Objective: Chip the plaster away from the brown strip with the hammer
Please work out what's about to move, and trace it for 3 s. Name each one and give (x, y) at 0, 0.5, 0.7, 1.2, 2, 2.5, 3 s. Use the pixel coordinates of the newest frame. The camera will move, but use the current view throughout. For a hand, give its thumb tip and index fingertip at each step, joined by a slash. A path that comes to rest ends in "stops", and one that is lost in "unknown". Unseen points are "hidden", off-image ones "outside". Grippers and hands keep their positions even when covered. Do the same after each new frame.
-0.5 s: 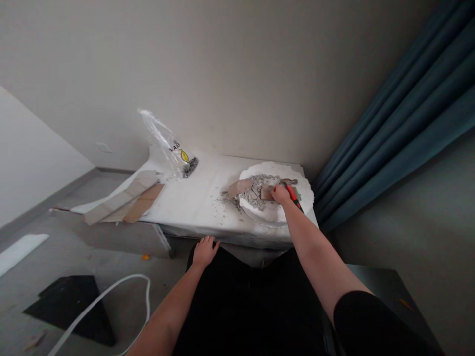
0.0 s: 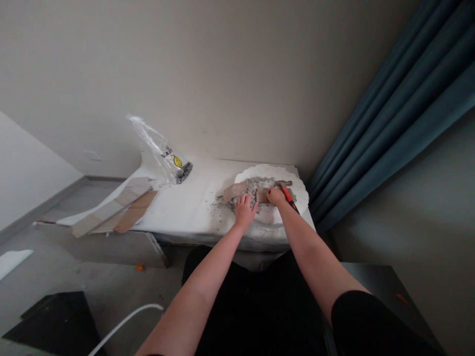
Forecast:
left hand: (256, 205)/(252, 199) (265, 208)/(259, 196) stops

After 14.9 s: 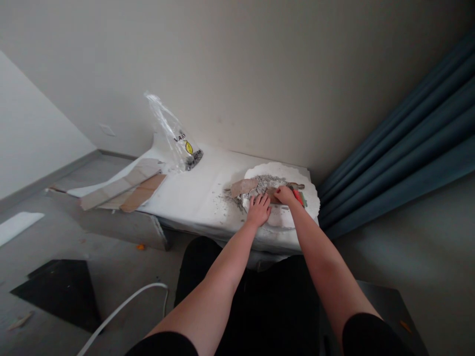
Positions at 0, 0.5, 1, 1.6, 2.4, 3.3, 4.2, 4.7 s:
hammer with red and black handle: (298, 198) (298, 197) (298, 197) (298, 198) (299, 198) (298, 198) (299, 216) (299, 197)
right hand: (276, 194)/(276, 195) (276, 194)/(276, 194) (277, 194)/(277, 194) (276, 194)/(277, 195) (276, 192)/(276, 193) (278, 190)/(277, 190) (288, 190)/(286, 194) (274, 193)/(274, 194)

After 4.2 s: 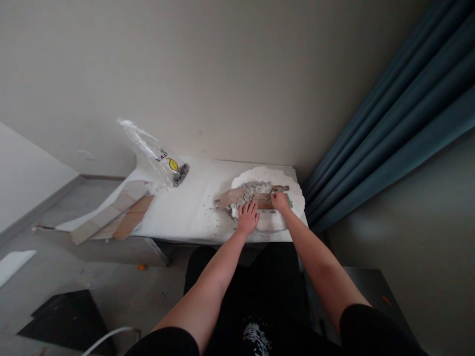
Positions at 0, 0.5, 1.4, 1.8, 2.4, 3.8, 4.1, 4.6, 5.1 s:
hammer with red and black handle: (285, 218) (283, 200) stops
right hand: (272, 195)/(272, 198) (260, 199)/(261, 199) (258, 200)/(260, 198) (257, 200)/(260, 198) (262, 195)/(261, 196) (256, 200)/(258, 197) (256, 200)/(258, 198) unknown

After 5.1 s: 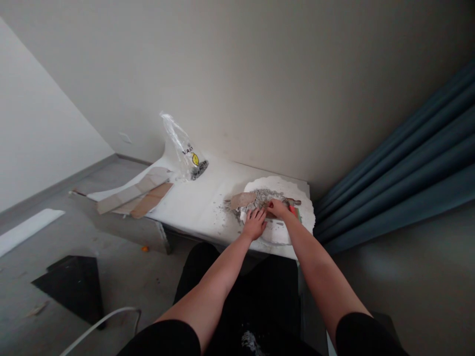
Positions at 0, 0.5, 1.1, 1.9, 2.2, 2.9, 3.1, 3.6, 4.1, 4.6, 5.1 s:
hammer with red and black handle: (292, 211) (291, 221) (296, 234) (293, 212) (293, 211) (293, 210) (293, 211) (293, 210) (295, 231) (298, 234) (294, 213)
right hand: (270, 208)/(269, 207) (273, 202)/(272, 203) (280, 207)/(279, 208) (265, 209)/(267, 206) (265, 209)/(267, 207) (265, 208)/(267, 206) (268, 207)/(268, 206) (269, 206)/(269, 205) (280, 203)/(279, 204) (283, 208)/(282, 208) (271, 207)/(270, 207)

